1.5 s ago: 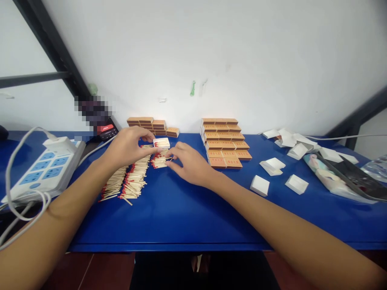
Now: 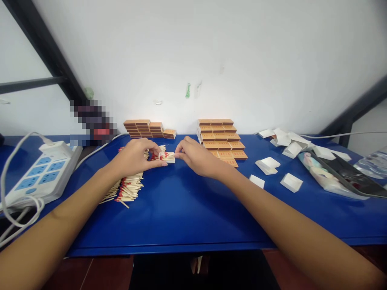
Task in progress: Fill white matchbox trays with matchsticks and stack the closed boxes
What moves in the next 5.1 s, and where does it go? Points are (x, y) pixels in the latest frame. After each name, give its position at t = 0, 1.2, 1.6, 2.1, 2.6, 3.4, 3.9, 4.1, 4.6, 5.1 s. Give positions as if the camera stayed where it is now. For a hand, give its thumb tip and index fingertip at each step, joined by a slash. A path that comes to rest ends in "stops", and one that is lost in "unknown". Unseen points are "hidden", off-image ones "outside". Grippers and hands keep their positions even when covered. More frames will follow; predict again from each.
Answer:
white matchbox tray: (167, 158) (171, 161) (172, 162) (172, 162) (173, 163) (173, 163) (172, 164) (172, 163) (168, 153) (162, 147)
left hand: (168, 164)/(159, 157) (173, 168)/(164, 159) (174, 169)/(166, 159) (173, 168)/(165, 159) (174, 170)/(165, 161) (173, 171)/(165, 161) (173, 171)/(167, 163) (173, 170)/(167, 162) (169, 162)/(160, 153) (164, 153)/(155, 148)
right hand: (176, 154)/(178, 157) (177, 160)/(178, 162) (174, 159)/(176, 162) (177, 158)/(180, 162) (174, 158)/(179, 162) (177, 160)/(178, 162) (173, 164)/(175, 167) (173, 164)/(176, 166) (179, 150)/(179, 153) (172, 160)/(173, 163)

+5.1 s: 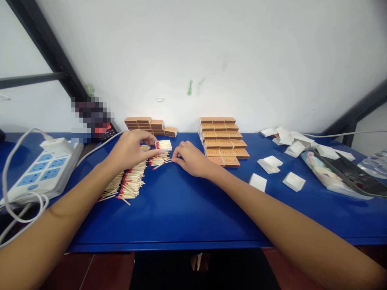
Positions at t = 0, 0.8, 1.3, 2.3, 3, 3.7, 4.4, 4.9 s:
white matchbox tray: (163, 145) (164, 149) (171, 155) (200, 158) (206, 140) (200, 154) hidden hidden
orange matchbox sleeve: (171, 130) (171, 130) (171, 130) (174, 129) (185, 141) (185, 151) (195, 147) (193, 142)
few red-tipped matchsticks: (167, 162) (177, 150) (172, 153) hidden hidden hidden hidden hidden
left hand: (165, 151)/(156, 146) (167, 156)/(157, 150) (171, 163)/(164, 153) (173, 132)/(173, 130) (186, 150)/(184, 139) (188, 160)/(183, 147) (194, 158)/(188, 141) (194, 153)/(187, 137)
right hand: (173, 158)/(174, 161) (187, 148)/(185, 152) (179, 153)/(178, 156) (202, 165)/(203, 157) (206, 149)/(208, 139) (202, 163)/(200, 152) (197, 152)/(195, 138) (196, 156)/(192, 132)

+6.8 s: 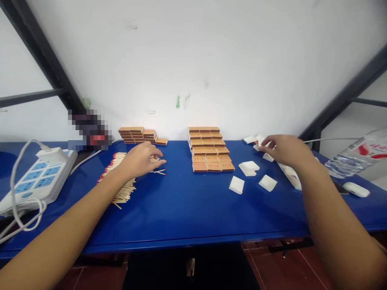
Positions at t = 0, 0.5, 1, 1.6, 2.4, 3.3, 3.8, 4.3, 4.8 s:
white matchbox tray: (251, 166) (250, 166) (171, 161) (143, 153) (158, 163) (146, 145) (146, 144) (148, 148) (149, 152)
few red-tipped matchsticks: (160, 172) (160, 172) (160, 172) (155, 172) (162, 159) hidden hidden hidden hidden
small bunch of red-tipped matchsticks: hidden hidden hidden hidden hidden (147, 169) (147, 171) (154, 174) (160, 176)
left hand: (165, 162)/(161, 159) (160, 155)/(156, 155) (166, 163)/(174, 157) (142, 159)/(146, 151) (159, 170)/(162, 160) (148, 149)/(148, 142) (148, 149)/(148, 143) (150, 153)/(148, 145) (153, 157)/(150, 148)
right hand: (258, 147)/(263, 149) (242, 169)/(250, 164) (180, 170)/(164, 151) (158, 174)/(161, 173) (164, 155)/(164, 155) (147, 174)/(145, 169) (150, 172)/(151, 174) (157, 172)/(161, 175) (164, 173)/(167, 177)

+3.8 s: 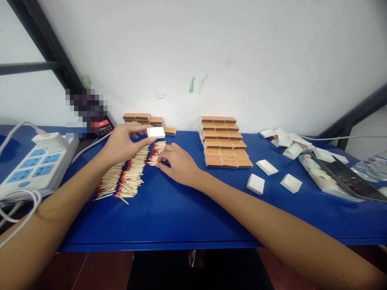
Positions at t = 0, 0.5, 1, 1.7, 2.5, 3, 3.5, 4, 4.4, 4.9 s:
white matchbox tray: (155, 132) (157, 136) (159, 141) (170, 153) (157, 134) (158, 136) (159, 140) (167, 150) (171, 151) (171, 151)
small bunch of red-tipped matchsticks: (155, 163) (162, 166) (168, 168) (171, 152) hidden hidden hidden hidden hidden hidden
small bunch of red-tipped matchsticks: hidden hidden hidden hidden (156, 161) (160, 165) (164, 166) (172, 146) (171, 150) hidden
left hand: (157, 138)/(156, 131) (159, 142)/(156, 134) (162, 147)/(158, 137) (170, 161)/(172, 146) (159, 139)/(157, 133) (161, 142)/(156, 135) (160, 146)/(159, 136) (168, 158)/(169, 145) (171, 157)/(172, 146) (171, 158)/(174, 145)
right hand: (157, 163)/(159, 166) (166, 164)/(170, 167) (173, 166)/(176, 170) (178, 152)/(178, 154) (155, 165)/(159, 162) (162, 166)/(165, 167) (168, 164)/(171, 168) (179, 146)/(181, 151) (176, 150)/(175, 152) (176, 149)/(177, 153)

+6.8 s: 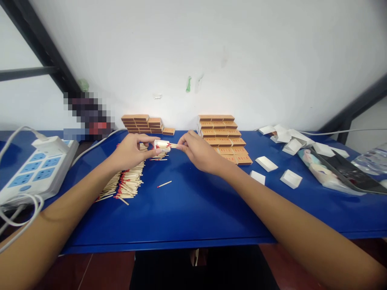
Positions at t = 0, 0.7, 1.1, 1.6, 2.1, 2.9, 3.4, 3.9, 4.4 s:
white matchbox tray: (161, 146) (169, 150) (169, 150) (168, 149) (169, 149) (170, 150) (160, 138) stops
single red-tipped matchstick: (164, 184) (164, 184) (164, 184) (164, 184) (164, 184) (164, 184) (160, 174) hidden hidden
left hand: (164, 151)/(163, 143) (169, 155)/(170, 145) (169, 155)/(170, 144) (168, 155)/(169, 143) (168, 157)/(170, 143) (169, 157)/(171, 145) (163, 144)/(158, 137) stops
right hand: (180, 145)/(179, 149) (175, 148)/(176, 147) (175, 146)/(177, 149) (174, 145)/(175, 148) (176, 142)/(177, 143) (174, 146)/(174, 148) (164, 173)/(168, 175) (168, 160)/(167, 162) (163, 166)/(161, 165)

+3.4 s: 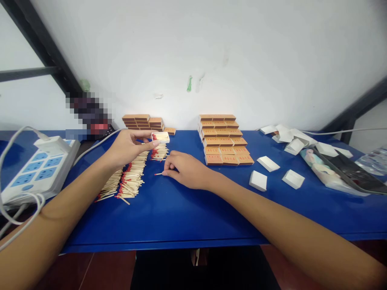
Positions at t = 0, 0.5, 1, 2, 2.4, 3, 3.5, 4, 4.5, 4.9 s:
white matchbox tray: (161, 138) (160, 138) (160, 138) (167, 151) (157, 137) (158, 139) stops
small bunch of red-tipped matchsticks: hidden (160, 162) (160, 164) (168, 150) hidden hidden hidden hidden hidden hidden
left hand: (163, 144)/(159, 136) (161, 145)/(160, 136) (163, 144)/(159, 136) (167, 159)/(168, 146) (160, 143)/(155, 136) stops
right hand: (164, 172)/(169, 174) (168, 160)/(168, 161) (163, 166)/(162, 164) (172, 151)/(173, 154) (167, 159)/(170, 157) (174, 159)/(176, 162) (171, 170)/(171, 171) (170, 169)/(171, 171) (163, 168)/(164, 167) (165, 168)/(169, 170)

